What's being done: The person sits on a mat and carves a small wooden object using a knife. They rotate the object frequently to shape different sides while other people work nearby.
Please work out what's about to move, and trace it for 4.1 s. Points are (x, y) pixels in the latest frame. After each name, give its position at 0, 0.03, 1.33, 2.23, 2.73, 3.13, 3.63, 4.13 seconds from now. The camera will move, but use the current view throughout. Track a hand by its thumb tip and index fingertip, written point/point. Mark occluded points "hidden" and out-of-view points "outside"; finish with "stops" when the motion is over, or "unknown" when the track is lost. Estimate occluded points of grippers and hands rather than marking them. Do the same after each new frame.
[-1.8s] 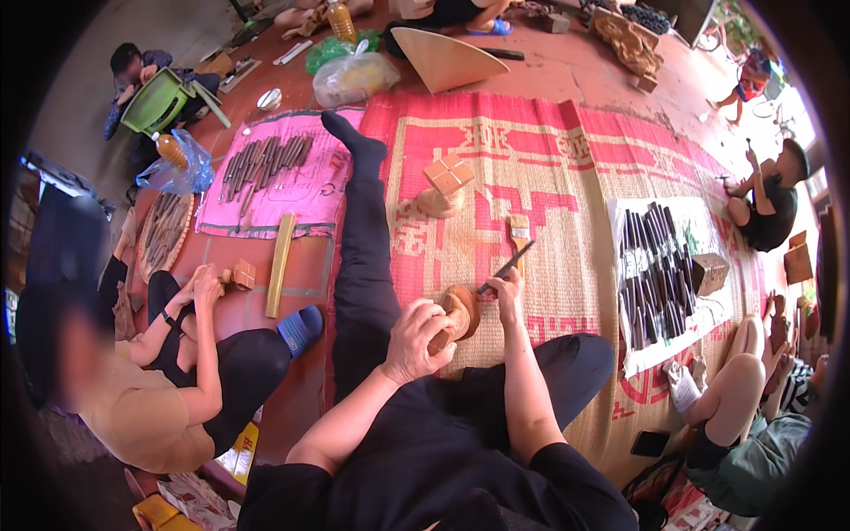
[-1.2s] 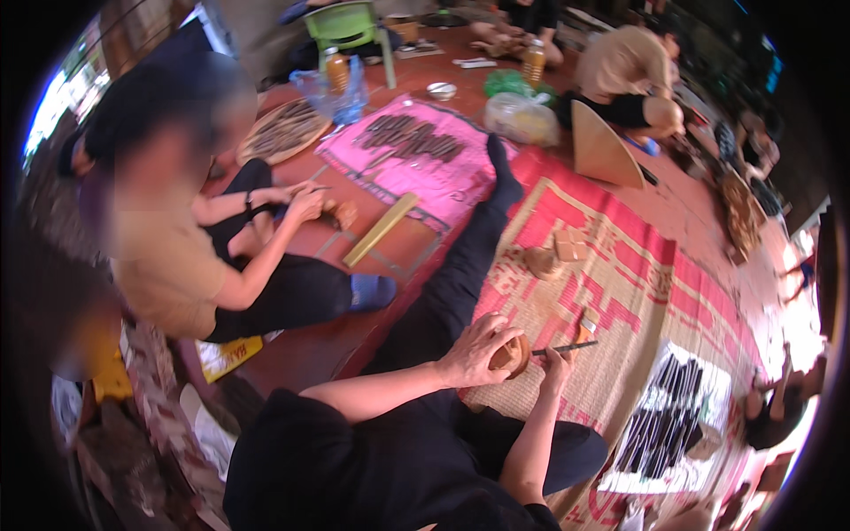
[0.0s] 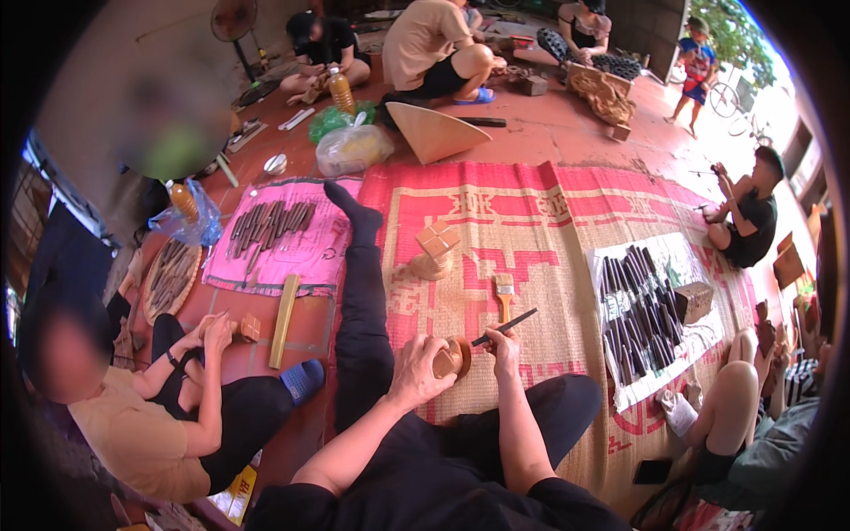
carved wooden figure: (452, 357) (453, 355) (428, 359) (431, 359) stops
left hand: (452, 375)/(445, 346) (454, 374)/(446, 346) (430, 371)/(415, 352) (437, 366)/(419, 351) (445, 373)/(427, 356) stops

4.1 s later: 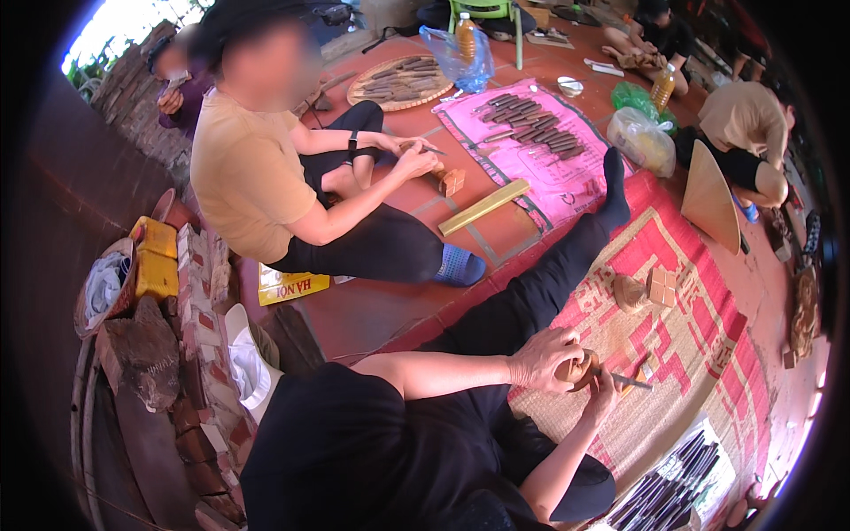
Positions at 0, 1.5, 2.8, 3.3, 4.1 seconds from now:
left hand: (568, 384)/(577, 359) (547, 396)/(567, 375) (540, 403)/(564, 384) (547, 392)/(568, 373) (552, 379)/(571, 357)

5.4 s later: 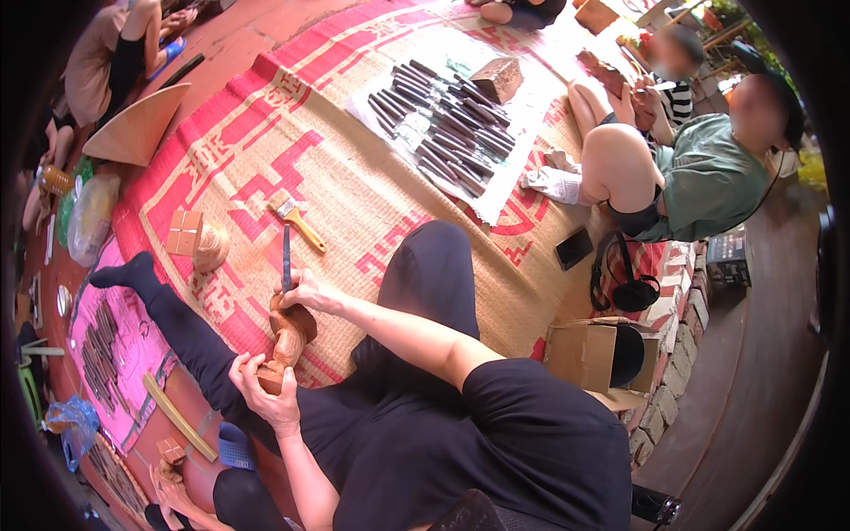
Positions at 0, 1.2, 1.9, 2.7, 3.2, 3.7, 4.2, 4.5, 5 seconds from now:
long dark metal carving knife: (287, 262) (309, 246) (295, 255) (314, 242) (306, 246) (301, 252) (293, 260) (312, 234) (316, 229)
left hand: (288, 372)/(261, 360) (287, 364)/(262, 351) (288, 362)/(262, 350) (296, 364)/(268, 353) (301, 356)/(273, 348) (304, 353)/(275, 347) (304, 355)/(275, 351) (319, 349)/(289, 344) (314, 348)/(283, 346)
right hand: (282, 306)/(279, 296) (290, 277)/(294, 275) (281, 284)/(285, 282) (292, 270)/(297, 271) (291, 274)/(294, 273) (290, 275)/(292, 273) (288, 271)/(288, 270) (301, 256)/(303, 254) (304, 250)/(304, 246)

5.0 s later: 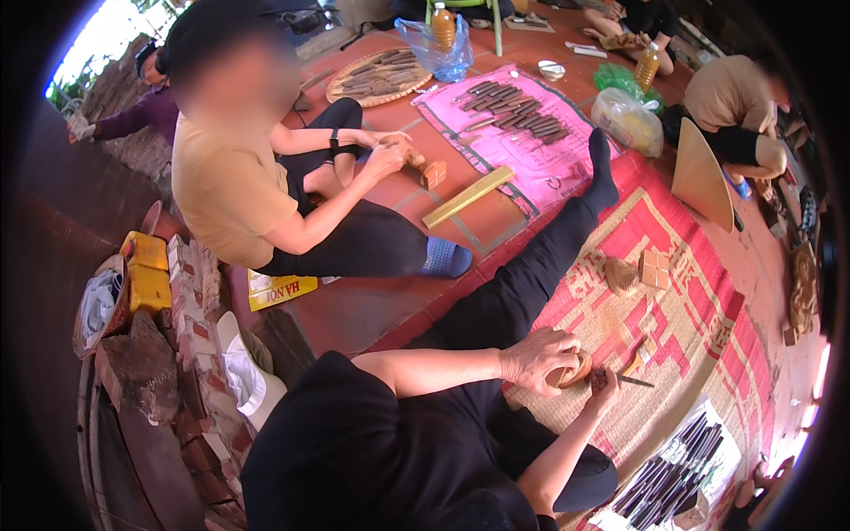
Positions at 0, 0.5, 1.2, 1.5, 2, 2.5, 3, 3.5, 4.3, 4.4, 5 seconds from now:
long dark metal carving knife: (623, 378) (628, 378) (617, 363) (617, 362) (610, 351) (612, 354) (611, 356) (611, 360) (618, 366) (611, 356) (609, 356)
left hand: (558, 390)/(571, 366) (562, 384)/(571, 361) (563, 387)/(574, 363) (561, 386)/(572, 361) (557, 369)/(572, 349) (553, 362)/(572, 345) (556, 367)/(574, 349) stops
right hand: (609, 366)/(610, 365) (612, 365)/(611, 363) (603, 359)/(603, 356) (601, 358)/(599, 355) (590, 348)/(588, 351) (589, 346)/(587, 350) (588, 346)/(586, 348) (589, 355)/(587, 352) (599, 358)/(597, 357) (595, 353)/(592, 351) (590, 352)/(587, 349)

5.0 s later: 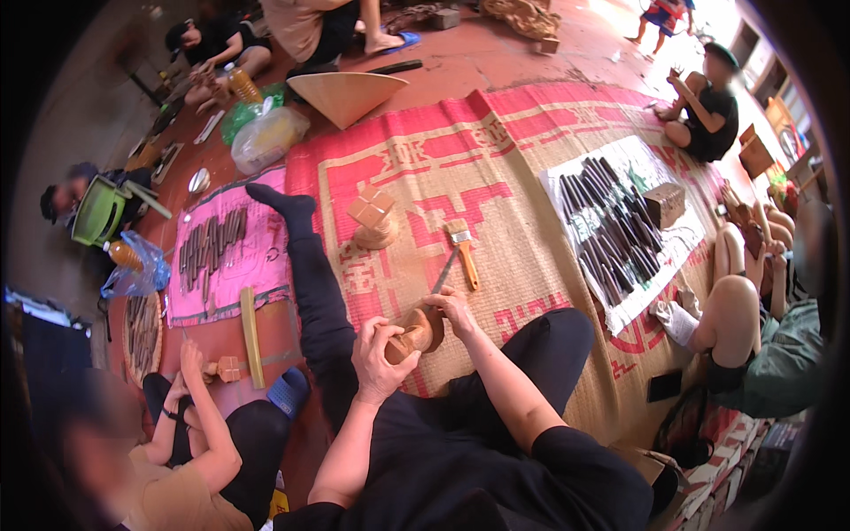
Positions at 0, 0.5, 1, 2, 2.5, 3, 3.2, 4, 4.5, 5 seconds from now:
long dark metal carving knife: (442, 277) (445, 280) (458, 269) (454, 269) (448, 271) (447, 272) (464, 270) (445, 286) (459, 270) (455, 271)
left hand: (417, 353)/(400, 333) (409, 358)/(396, 336) (409, 358)/(397, 336) (401, 351)/(388, 331) (399, 348)/(387, 328) (404, 344)/(391, 324) (413, 345)/(398, 325) (401, 344)/(384, 328) (416, 345)/(397, 326) (425, 348)/(405, 327)
right hand: (428, 297)/(426, 297) (426, 300)/(427, 300) (433, 290)/(435, 291) (430, 289)/(432, 289) (426, 295)/(428, 293) (427, 293)/(427, 292) (438, 290)/(439, 291) (430, 294)/(428, 294) (440, 287)/(441, 288) (438, 289)/(439, 292)

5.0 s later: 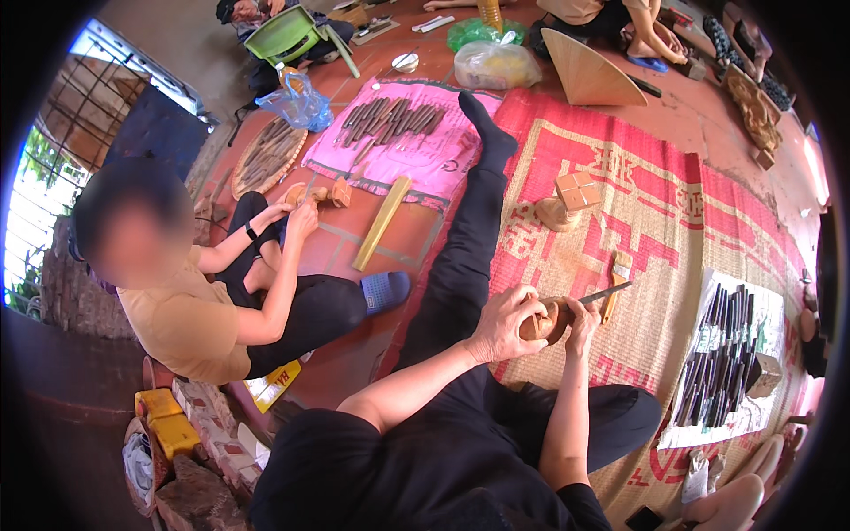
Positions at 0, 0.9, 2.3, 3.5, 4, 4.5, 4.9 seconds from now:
long dark metal carving knife: (599, 295) (595, 293) (582, 284) (597, 297) (602, 298) (607, 300) (599, 292)
left hand: (541, 341)/(542, 313) (542, 343)/(543, 315) (529, 343)/(535, 318) (531, 353)/(537, 328) (531, 361)/(542, 337) stops
right hand: (575, 299)/(574, 302) (574, 300)/(573, 303) (555, 300)/(555, 303) (571, 307)/(571, 305) (573, 307)/(573, 309) (578, 307)/(577, 308) (571, 306)/(571, 308)

